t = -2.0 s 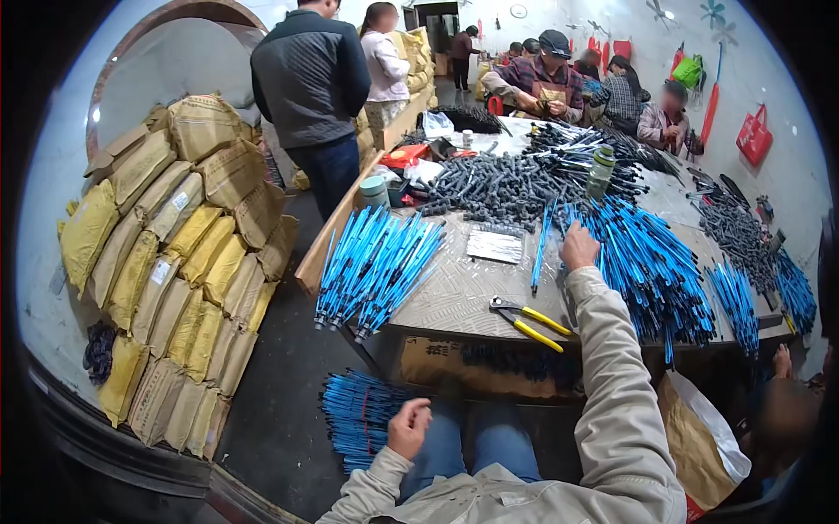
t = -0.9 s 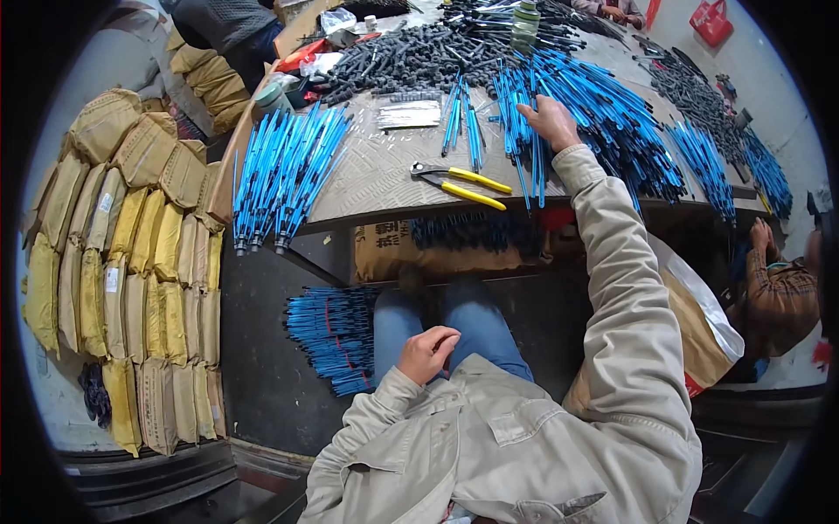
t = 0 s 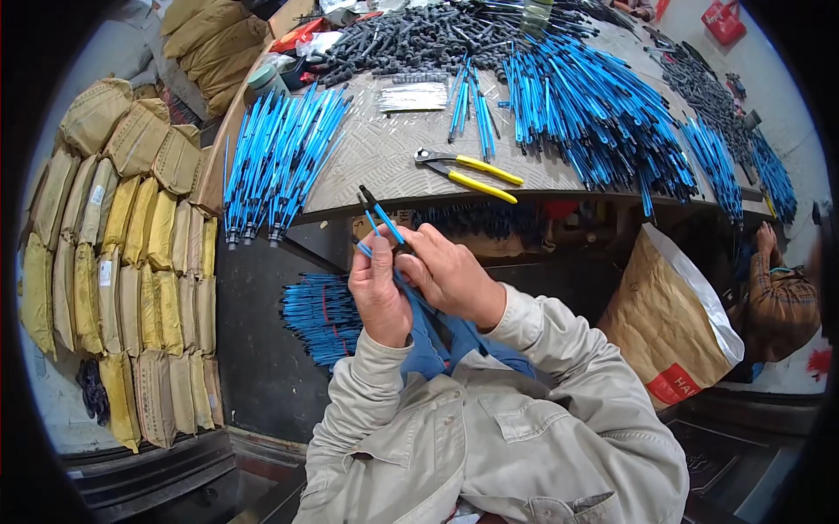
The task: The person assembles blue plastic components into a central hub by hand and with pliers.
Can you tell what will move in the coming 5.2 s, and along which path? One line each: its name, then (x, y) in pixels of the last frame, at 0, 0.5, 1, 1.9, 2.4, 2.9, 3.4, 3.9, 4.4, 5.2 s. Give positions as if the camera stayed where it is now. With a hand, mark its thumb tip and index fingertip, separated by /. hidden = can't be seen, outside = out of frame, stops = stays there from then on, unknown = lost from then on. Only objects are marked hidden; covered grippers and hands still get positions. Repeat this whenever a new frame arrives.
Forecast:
bunch of blue ribs with black tips: (404, 269) (395, 278) (407, 271) (375, 244) (355, 263) (386, 293) (405, 265) (386, 264) (385, 282) (387, 293)
left hand: (376, 241)/(383, 225) (354, 249)/(363, 244) (399, 253)/(404, 242) (349, 208)/(353, 203) (335, 259)/(351, 256) (379, 283)/(407, 287) (350, 228)/(383, 209) (390, 249)/(378, 242) (374, 249)/(371, 243) (360, 257)/(387, 265)
right hand: (407, 262)/(399, 234) (489, 97)/(495, 95) (507, 109)/(517, 92) (427, 206)/(419, 184) (477, 86)/(494, 86) (483, 92)/(494, 87) (453, 252)/(440, 257) (431, 295)/(431, 288) (414, 289)/(424, 291) (586, 71)/(596, 70)

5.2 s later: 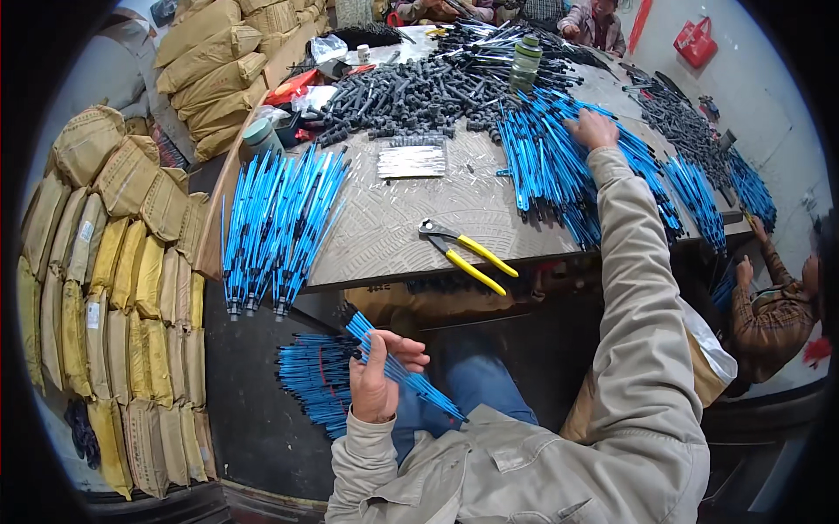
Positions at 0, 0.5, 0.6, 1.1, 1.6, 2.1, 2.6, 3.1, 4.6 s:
bunch of blue ribs with black tips: (400, 367) (420, 363) (425, 368) (406, 355) (414, 373) (404, 365) (394, 347) (404, 335) (410, 363)
left hand: (371, 334)/(397, 339) (402, 332)/(424, 340) (408, 334)/(431, 339) (369, 318)/(397, 300) (389, 333)/(394, 330) (389, 345)/(392, 336) (387, 336)/(397, 327) (398, 310)/(412, 297) (400, 331)/(411, 319)
right hand: (573, 124)/(582, 121) (570, 96)/(582, 100) (583, 71)/(599, 79) (444, 285)/(430, 272) (416, 364)/(402, 317) (511, 127)/(512, 122) (506, 122)/(516, 123) (461, 280)/(469, 274) (561, 167)/(559, 139)

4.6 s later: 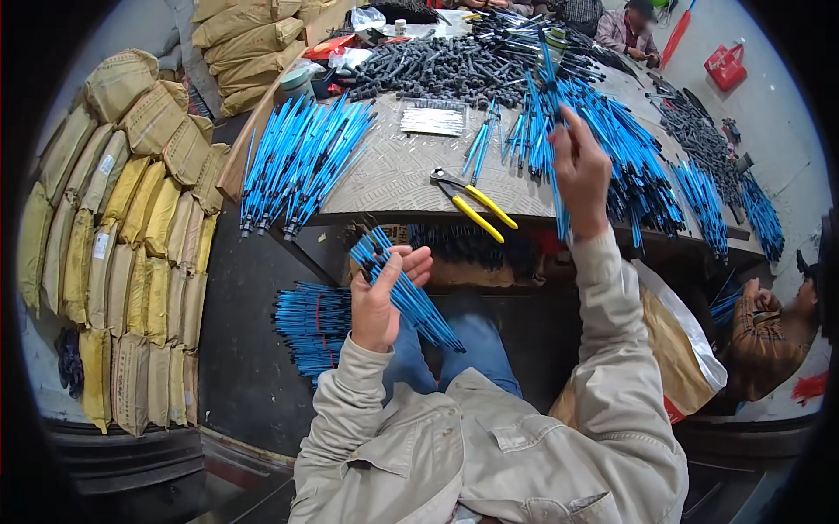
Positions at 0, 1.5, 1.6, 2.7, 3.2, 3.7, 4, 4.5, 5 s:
bunch of blue ribs with black tips: (404, 291) (397, 260) (397, 264) (420, 291) (421, 279) (443, 302) (457, 300) (454, 288) (448, 315)
left hand: (399, 256)/(411, 250) (394, 243)/(401, 229) (396, 246)/(403, 232) (420, 269)/(429, 255) (431, 260)/(427, 249) (470, 299)/(470, 287) (477, 321)/(479, 307) (475, 321)/(477, 307) (468, 335)/(472, 326)
right hand: (564, 130)/(565, 106) (490, 119)/(503, 122) (498, 116)/(510, 121) (474, 297)/(474, 279) (467, 299)/(471, 280) (492, 303)/(500, 279) (458, 309)/(457, 291) (453, 305)/(458, 290) (440, 318)/(456, 302)

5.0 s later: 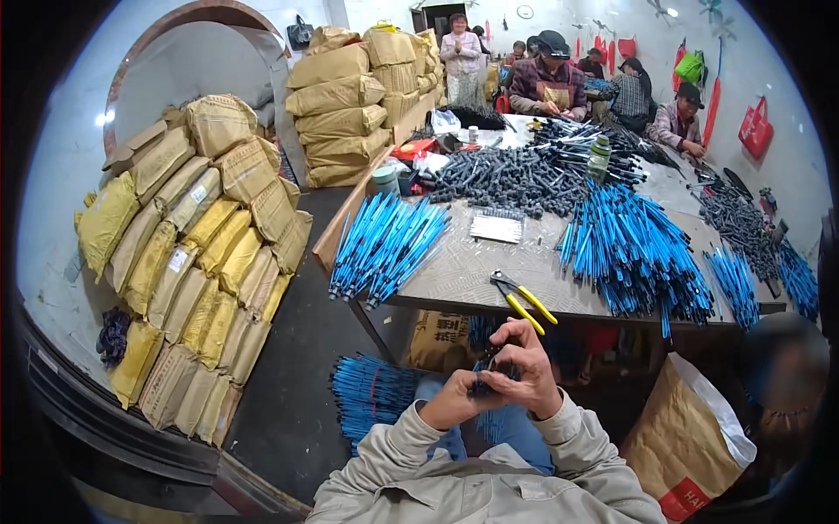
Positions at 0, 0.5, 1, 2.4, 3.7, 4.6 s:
bunch of blue ribs with black tips: (490, 380) (494, 379) (481, 358) (445, 325) (477, 300) (477, 287)
left hand: (504, 399)/(509, 393) (509, 410)/(515, 403) (503, 380)/(512, 365) (473, 294)/(493, 286) (488, 322)/(496, 311) (487, 297)/(495, 293)
right hand: (484, 380)/(497, 369) (488, 392)/(494, 377) (508, 297)/(514, 268) (516, 391)/(454, 393) (503, 216)/(504, 218) (516, 275)/(508, 268)

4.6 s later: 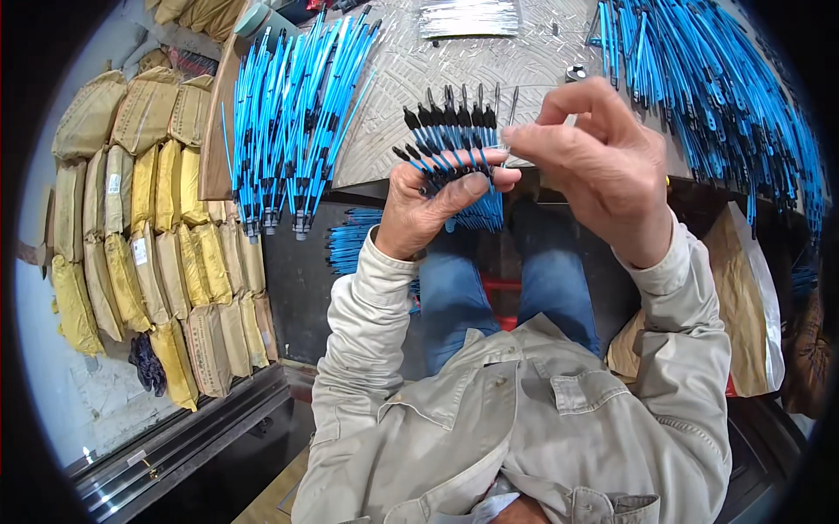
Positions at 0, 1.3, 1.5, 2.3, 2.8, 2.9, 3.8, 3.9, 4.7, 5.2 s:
thin metal wire: (514, 141) (494, 141) (487, 141) (476, 146) (463, 152) (466, 154) (465, 152) (469, 153) (468, 144) (465, 143)
left hand: (483, 183)/(498, 162) (490, 187)/(502, 165) (491, 186)/(501, 168) (476, 178)/(493, 168) (480, 190)/(491, 185) (482, 192)/(495, 184) (493, 194)/(503, 174) (499, 196)/(507, 176) (500, 187)/(508, 168) (494, 183)/(500, 174)
right hand: (540, 142)/(520, 135) (521, 159)/(518, 139) (525, 156)/(519, 143) (521, 148)/(511, 130) (521, 159)/(505, 140) (523, 157)/(505, 138) (520, 168)/(478, 137) (520, 166)/(477, 132) (470, 13)/(471, 8) (520, 51)/(505, 39)

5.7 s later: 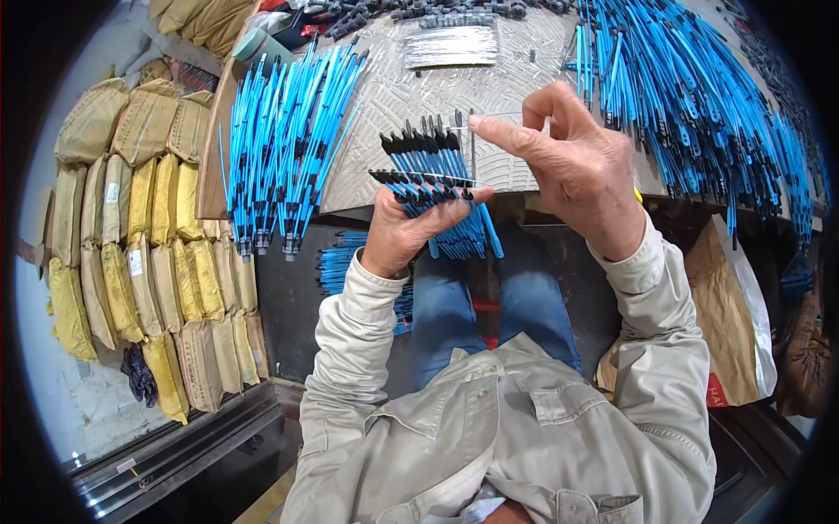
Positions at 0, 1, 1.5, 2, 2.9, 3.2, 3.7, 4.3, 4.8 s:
thin metal wire: (435, 177) (432, 178) (437, 184) (442, 187) (439, 185) (434, 183) (446, 198) (436, 202) (432, 200)
thin metal wire: (485, 128) (489, 117) (491, 117) (471, 136) (469, 147) (471, 150) (466, 164) (447, 160) (447, 159)
left hand: (467, 207)/(473, 194) (464, 207)/(474, 195) (468, 212)/(474, 202) (474, 216)/(478, 207) (469, 218)/(469, 207) (465, 218)/(450, 215) (472, 227)/(474, 214) (468, 225)/(472, 197) (463, 230)/(465, 211)
right hand: (528, 141)/(478, 122) (527, 151)/(468, 126) (519, 167)/(469, 124) (506, 149)/(477, 135) (499, 151)/(482, 141) (496, 155)/(488, 144) (480, 162)/(483, 145) (463, 166)/(444, 155) (462, 164)/(452, 154)

